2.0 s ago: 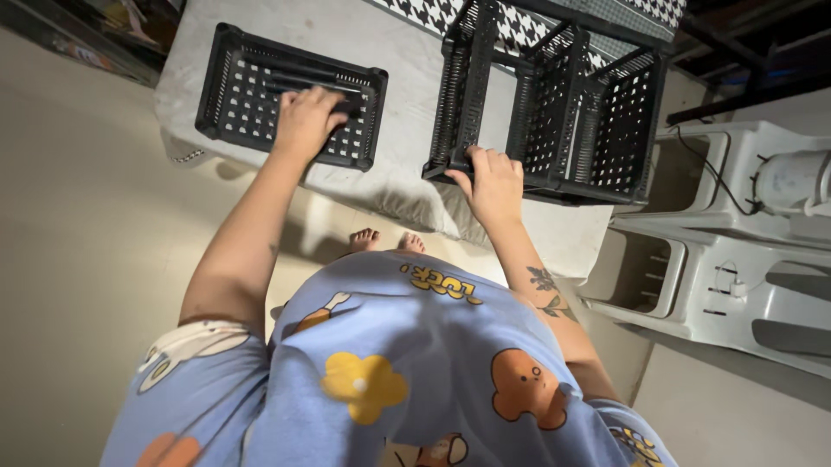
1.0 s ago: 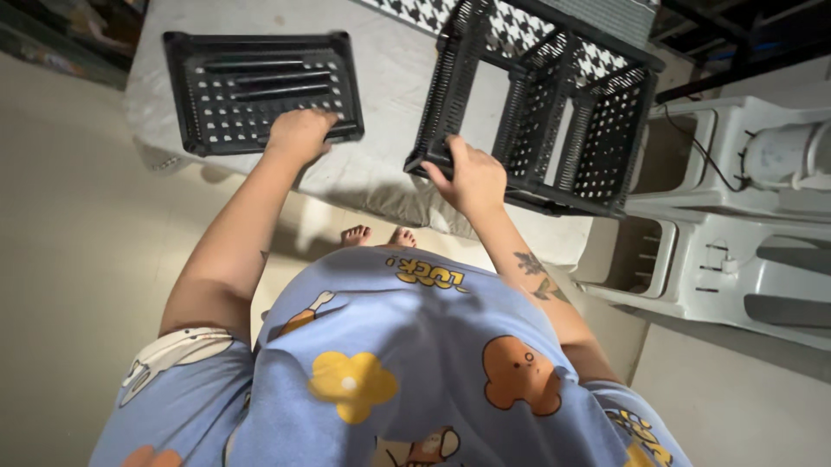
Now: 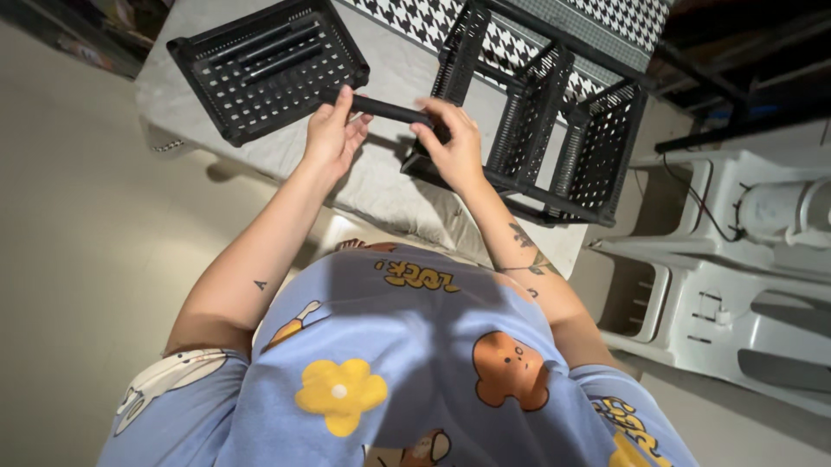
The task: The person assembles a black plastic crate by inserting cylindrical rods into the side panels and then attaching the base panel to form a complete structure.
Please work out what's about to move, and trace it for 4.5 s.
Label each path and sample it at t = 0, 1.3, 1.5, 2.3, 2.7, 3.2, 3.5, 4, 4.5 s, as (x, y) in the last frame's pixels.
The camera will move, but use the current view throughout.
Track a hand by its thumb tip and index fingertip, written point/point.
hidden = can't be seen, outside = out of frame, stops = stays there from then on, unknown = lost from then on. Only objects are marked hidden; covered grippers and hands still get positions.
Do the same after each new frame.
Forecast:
black tiered plastic rack: (532, 114) (538, 127) (537, 126) (533, 124) (530, 122) (533, 113) (532, 110) (507, 72) (522, 79)
black cylindrical rod: (379, 109) (385, 145) (380, 148) (369, 155) (366, 157) (374, 158) (381, 156) (407, 199) (421, 212)
black cylindrical rod: (282, 62) (282, 62) (282, 62) (282, 62) (282, 62) (282, 62) (282, 62) (282, 62) (298, 40)
left hand: (342, 89)/(352, 100) (407, 161)/(410, 150) (411, 165)/(413, 162) (401, 157)/(382, 176) (398, 170)/(385, 162) (389, 123)/(375, 121) (374, 122)/(376, 141) (317, 95)/(304, 78) (280, 94)/(263, 67)
right hand: (409, 130)/(419, 104) (431, 172)/(456, 157) (428, 174)/(449, 163) (426, 180)/(442, 162) (426, 181)/(446, 165) (427, 171)/(446, 130) (425, 133)/(466, 83) (443, 147)/(444, 91) (428, 131)/(439, 67)

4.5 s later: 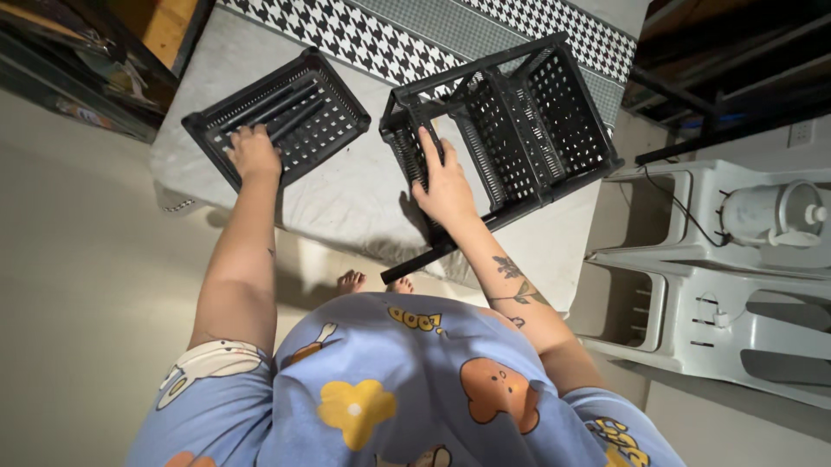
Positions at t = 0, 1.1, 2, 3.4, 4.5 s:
black tiered plastic rack: (504, 136) (510, 176) (493, 195) stops
black cylindrical rod: (415, 263) (389, 277) (367, 300) (377, 287) (384, 294)
black cylindrical rod: (293, 122) (371, 114) (378, 164) (364, 136) (361, 134)
left hand: (277, 152)/(260, 128) (389, 120)/(378, 106) (372, 96)/(379, 110) (381, 142)/(377, 127) (383, 140)/(382, 131)
right hand: (418, 186)/(426, 129) (425, 185)/(439, 148) (421, 103)/(437, 128) (412, 181)/(439, 119) (414, 191)/(429, 121)

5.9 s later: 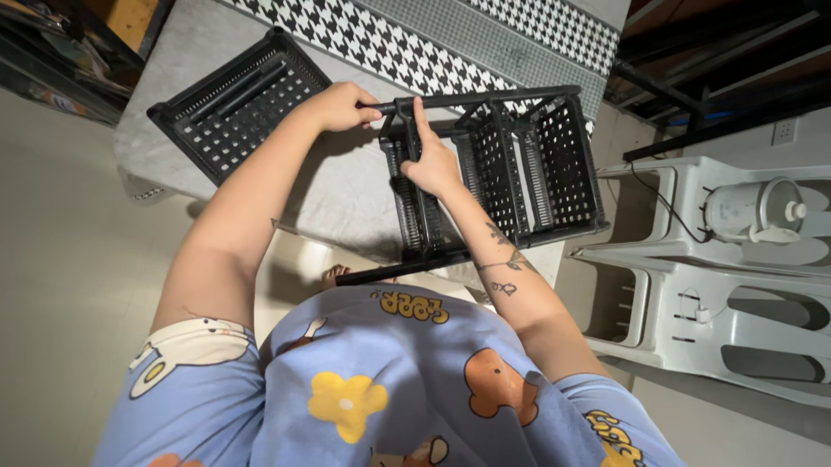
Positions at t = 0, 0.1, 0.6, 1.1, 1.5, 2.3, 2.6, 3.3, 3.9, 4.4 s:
black tiered plastic rack: (491, 174) (491, 174) (489, 174) (491, 171) (493, 177) (494, 179) (491, 176) (519, 135) (537, 140) (541, 172)
black cylindrical rod: (373, 274) (373, 275) (373, 275) (372, 277) (369, 277) (390, 279) (374, 280) (366, 223) (367, 193) (367, 167)
black cylindrical rod: (356, 109) (356, 109) (352, 113) (355, 110) (356, 111) (350, 119) (347, 117) (368, 61) (371, 156) (369, 205)
left hand: (378, 119)/(382, 112) (377, 119)/(382, 114) (382, 120)/(372, 110) (383, 111)/(381, 115) (387, 116)/(383, 104) (379, 126)/(368, 117) (381, 123)/(365, 111) (397, 81)/(375, 63) (400, 175)/(380, 158) (393, 224)/(376, 205)
right hand: (408, 171)/(421, 98) (407, 172)/(420, 98) (404, 171)/(419, 97) (405, 171)/(418, 96) (404, 170)/(419, 95) (413, 118)/(413, 107) (411, 117)/(413, 106) (452, 80)/(459, 59) (447, 182)/(452, 158) (477, 110)/(483, 82)

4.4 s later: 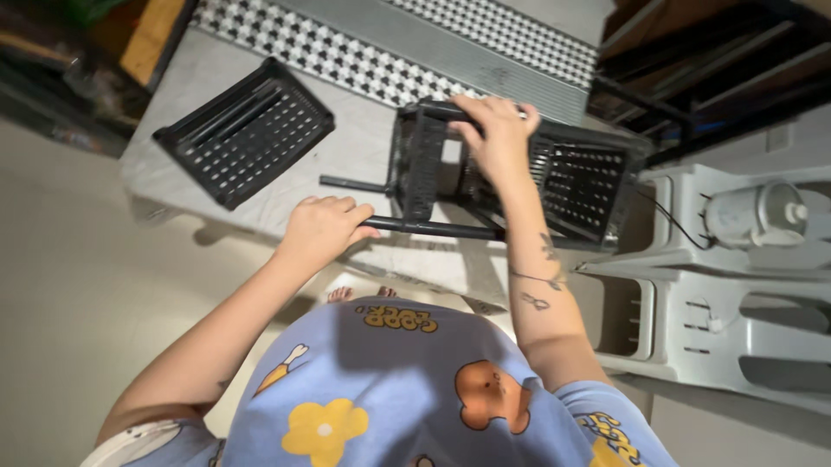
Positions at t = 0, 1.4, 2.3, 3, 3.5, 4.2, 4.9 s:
black tiered plastic rack: (517, 179) (495, 164) (490, 169) (492, 175) (487, 178) (482, 179) (460, 184)
black cylindrical rod: (353, 184) (352, 218) (349, 222) (326, 212) (325, 211) (327, 215) hidden
black cylindrical rod: (353, 219) (374, 105) (376, 109) (376, 112) hidden hidden hidden
black cylindrical rod: (248, 114) (248, 114) (312, 149) (343, 193) (336, 189) (338, 203) (305, 204)
left hand: (377, 237)/(361, 219) (277, 160)/(268, 142) (345, 172)/(339, 166) (375, 200)/(370, 192) (378, 196)/(369, 189) (393, 213)/(385, 207) (347, 223)/(341, 193)
right hand: (451, 123)/(455, 97) (366, 195)/(369, 172) (406, 152)/(407, 132) (415, 201)/(418, 179) (416, 198)/(417, 178) (420, 196)/(422, 181) (392, 229)/(407, 217)

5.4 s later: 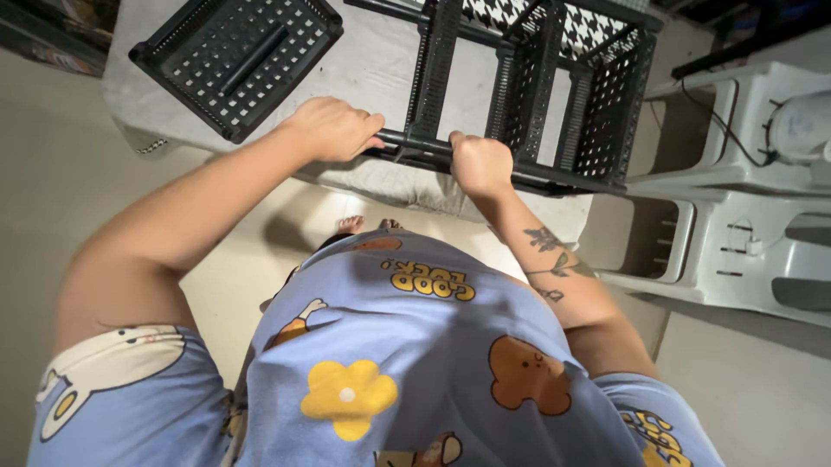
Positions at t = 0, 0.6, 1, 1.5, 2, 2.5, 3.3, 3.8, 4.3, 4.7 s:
black tiered plastic rack: (522, 88) (534, 94) (531, 90) (529, 89) (541, 72) (541, 72) (541, 72) (529, 121) (517, 117) (521, 121)
black cylindrical rod: (383, 8) (390, 14) (388, 13) (386, 14) (383, 17) (383, 17) (383, 17) (403, 47) (391, 51) (390, 52)
black cylindrical rod: (357, 131) (365, 135) (364, 134) (365, 135) (361, 148) (361, 148) (361, 148) (343, 173) (337, 182) (336, 186)
black cylindrical rod: (253, 60) (253, 60) (253, 60) (253, 60) (253, 60) (261, 57) (341, 80) (372, 67) (365, 13) (360, 14)
left hand: (381, 145)/(365, 131) (404, 153)/(386, 141) (401, 156)/(386, 143) (405, 153)/(390, 150) (336, 63)/(324, 66) (246, 88)/(238, 69) (339, 7)/(359, 25) (403, 45)/(403, 33) (404, 36)/(391, 20) (388, 26)/(389, 22)
right hand: (461, 153)/(459, 149) (441, 161)/(450, 148) (447, 161)/(454, 153) (456, 158)/(454, 152) (432, 114)/(460, 62) (420, 106)/(422, 80) (439, 120)/(450, 84) (475, 50)/(476, 23) (454, 45)/(466, 19) (448, 50)/(465, 18)

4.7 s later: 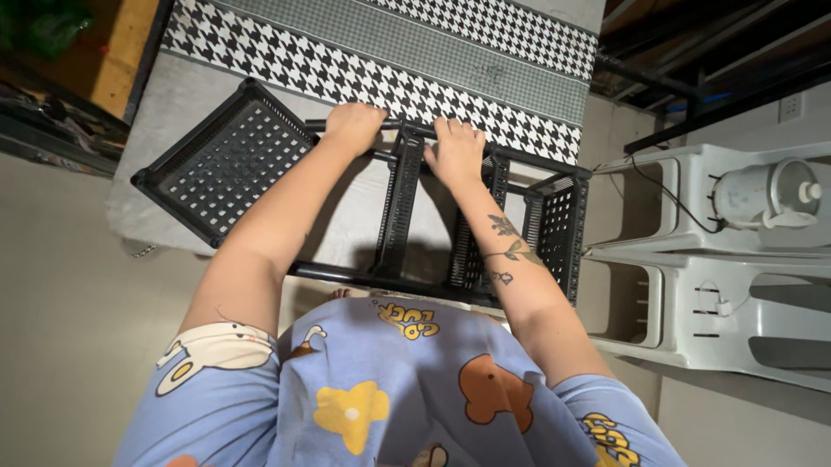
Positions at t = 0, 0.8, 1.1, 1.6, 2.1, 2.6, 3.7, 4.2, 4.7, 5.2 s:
black tiered plastic rack: (483, 215) (478, 219) (480, 229) (480, 229) (485, 226) (487, 224) (497, 202) (499, 195) (476, 174) (472, 167)
black perforated plastic tray: (229, 165) (229, 165) (229, 165) (229, 165) (229, 165) (229, 165) (238, 166) (230, 146) (244, 143) (255, 134)
black cylindrical rod: (377, 154) (364, 156) (376, 162) (372, 162) (371, 162) hidden (371, 138) (374, 134) (352, 118) (352, 117)
black cylindrical rod: (331, 272) (328, 281) (326, 283) (328, 287) (333, 286) (339, 292) (352, 254) (362, 245) (343, 219) (344, 216)
black cylindrical rod: (351, 125) (348, 116) (355, 123) (354, 121) (360, 124) (359, 126) (380, 99) (388, 96) (365, 74) (364, 74)
left hand: (375, 129)/(376, 126) (375, 143)/(379, 134) (385, 130)/(388, 122) (370, 123)/(368, 127) (373, 140)/(373, 134) (387, 129)/(384, 135) (265, 209)/(259, 192) (235, 147)/(236, 147) (295, 133)/(296, 127) (301, 130)/(300, 124)
right hand: (427, 146)/(439, 122) (440, 134)/(440, 136) (431, 149)/(441, 141) (442, 139)/(443, 139) (442, 139)/(444, 140) (430, 134)/(440, 141) (408, 205)/(433, 152) (400, 205)/(413, 164) (329, 220)/(329, 208) (328, 218)/(331, 208)

